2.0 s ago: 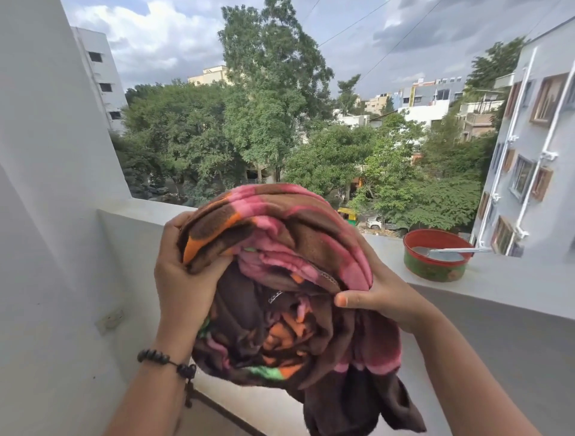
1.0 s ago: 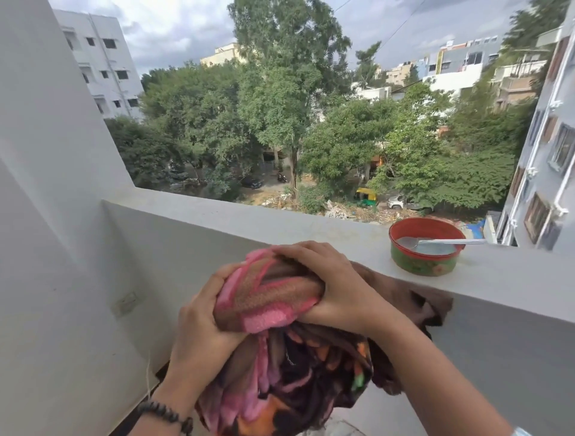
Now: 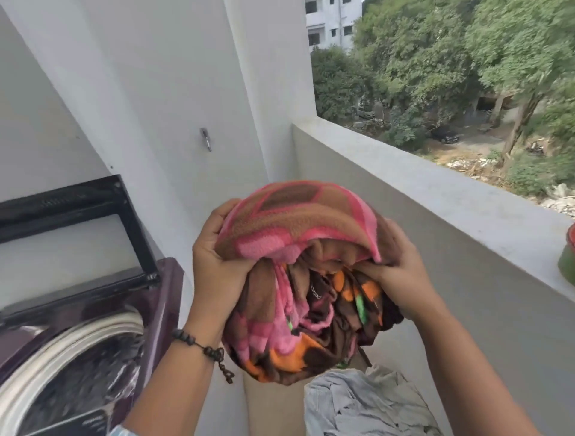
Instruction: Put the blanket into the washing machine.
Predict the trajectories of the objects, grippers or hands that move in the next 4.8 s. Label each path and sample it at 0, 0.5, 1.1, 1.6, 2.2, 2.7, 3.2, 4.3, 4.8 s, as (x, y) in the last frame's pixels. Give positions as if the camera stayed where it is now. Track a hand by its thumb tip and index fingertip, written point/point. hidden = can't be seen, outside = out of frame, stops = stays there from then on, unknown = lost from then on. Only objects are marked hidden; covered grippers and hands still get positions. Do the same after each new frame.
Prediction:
brown and pink floral blanket: (307, 279) (206, 307) (35, 307) (15, 356) (58, 375) (100, 384) (113, 364) (123, 369) (123, 369)
left hand: (273, 240)/(248, 202) (176, 283)/(141, 248) (26, 303)/outside (19, 351)/(1, 323) (49, 370)/(48, 365) (96, 381)/(87, 385) (117, 352)/(122, 366) (85, 356)/(63, 337) (83, 335)/(69, 313)
right hand: (346, 265)/(360, 219) (256, 284)/(261, 244) (116, 289)/(111, 256) (76, 344)/(76, 316) (99, 348)/(103, 328) (109, 376)/(126, 343) (124, 368)/(125, 352) (72, 359)/(85, 329) (85, 338)/(103, 307)

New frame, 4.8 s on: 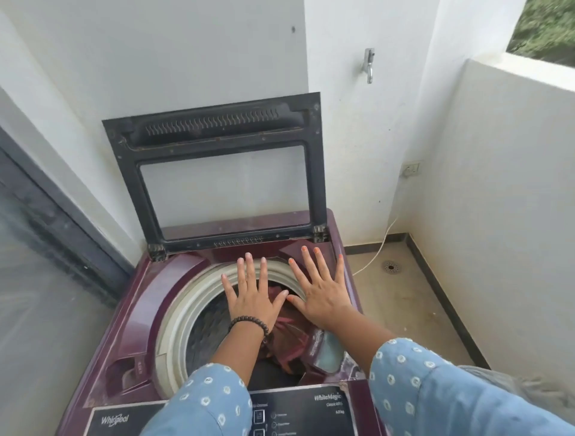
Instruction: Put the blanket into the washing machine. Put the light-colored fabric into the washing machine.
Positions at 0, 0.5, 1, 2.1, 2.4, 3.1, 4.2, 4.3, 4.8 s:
light grey-blue patterned sheet: (521, 388) (521, 388) (521, 388) (521, 388) (521, 388) (539, 432) outside outside outside
left hand: (286, 287)/(259, 256) (398, 286)/(375, 247) (528, 348)/(509, 299) outside/(536, 408) outside/(510, 410) outside/(510, 397) outside outside outside
right hand: (285, 291)/(293, 256) (394, 288)/(405, 256) (547, 349)/(561, 319) outside outside/(532, 427) (550, 430)/outside outside outside outside

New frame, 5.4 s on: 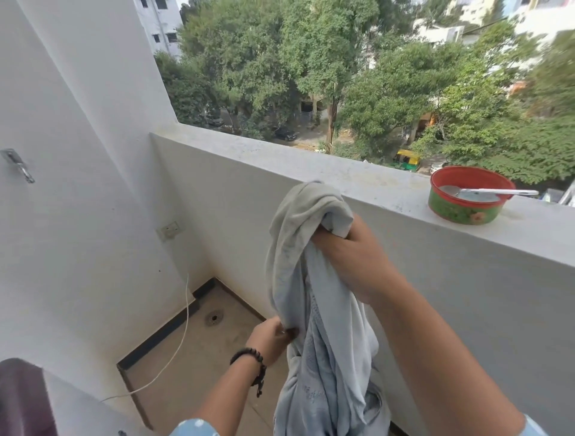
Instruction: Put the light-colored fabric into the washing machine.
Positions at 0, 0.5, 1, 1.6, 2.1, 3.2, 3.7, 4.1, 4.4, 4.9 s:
light grey-blue patterned sheet: (325, 319) (324, 328) (333, 320) (296, 316) (320, 303) (310, 299) (301, 314) (315, 318) (326, 292) (316, 309)
left hand: (295, 327)/(291, 334) (300, 206)/(288, 216) (308, 300)/(299, 289) (276, 174)/(288, 158) (290, 298)/(287, 287) (266, 281)/(267, 277) (282, 215)/(275, 215) (308, 250)/(294, 227) (295, 294)/(286, 303) (317, 213)/(318, 211)
right hand: (301, 224)/(294, 230) (301, 296)/(298, 223) (313, 219)/(304, 222) (270, 251)/(280, 183) (299, 190)/(293, 201) (294, 195)/(288, 210) (272, 252)/(280, 191) (292, 208)/(291, 225) (330, 143)/(318, 173) (301, 217)/(289, 201)

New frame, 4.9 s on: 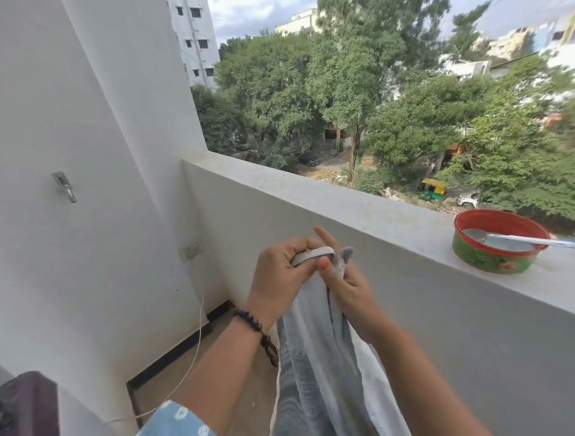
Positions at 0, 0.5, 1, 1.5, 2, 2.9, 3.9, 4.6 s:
light grey-blue patterned sheet: (328, 355) (356, 333) (355, 332) (352, 344) (369, 323) (380, 336) (365, 348) (362, 337)
left hand: (332, 254)/(333, 252) (326, 319)/(318, 327) (281, 251)/(289, 263) (328, 280)/(326, 269) (291, 324)/(288, 339) (342, 334)/(332, 339) (344, 300)/(338, 287) (265, 246)/(272, 257)
right hand: (315, 258)/(305, 239) (360, 201)/(352, 220) (398, 207)/(367, 220) (346, 224)/(335, 234) (408, 170)/(393, 179) (349, 218)/(359, 207) (335, 232)/(349, 226) (385, 208)/(403, 181)

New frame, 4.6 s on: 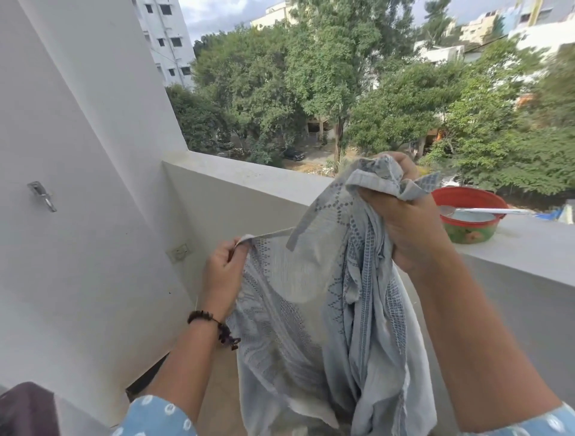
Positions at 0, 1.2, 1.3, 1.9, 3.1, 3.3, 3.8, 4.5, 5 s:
light grey-blue patterned sheet: (341, 310) (340, 309) (330, 304) (334, 324) (347, 333) (318, 315) (284, 278) (279, 295) (298, 259)
left hand: (247, 236)/(255, 247) (249, 290)/(256, 300) (218, 258)/(225, 272) (306, 236)/(297, 235) (337, 276)/(327, 252) (291, 240)/(277, 230) (246, 208)/(223, 193) (273, 264)/(267, 209) (258, 229)/(259, 204)
right hand: (351, 188)/(367, 163) (342, 199)/(349, 185) (351, 200)/(357, 184) (308, 237)/(314, 220) (311, 228)/(317, 177) (307, 279)/(327, 198) (280, 280)/(281, 272) (274, 274)/(269, 238) (328, 248)/(325, 229)

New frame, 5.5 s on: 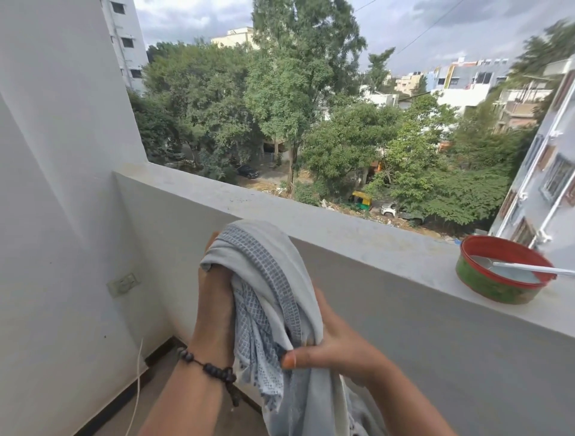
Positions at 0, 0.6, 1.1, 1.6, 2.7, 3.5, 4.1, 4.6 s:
light grey-blue patterned sheet: (279, 324) (314, 359) (280, 383) (327, 397) (251, 367) (276, 421) (252, 338) (273, 360)
right hand: (278, 360)/(286, 273) (297, 348)/(279, 308) (300, 403)/(284, 305) (308, 323)/(302, 303) (251, 374)/(265, 316) (273, 352)/(253, 291) (270, 363)/(274, 311) (295, 294)/(289, 280)

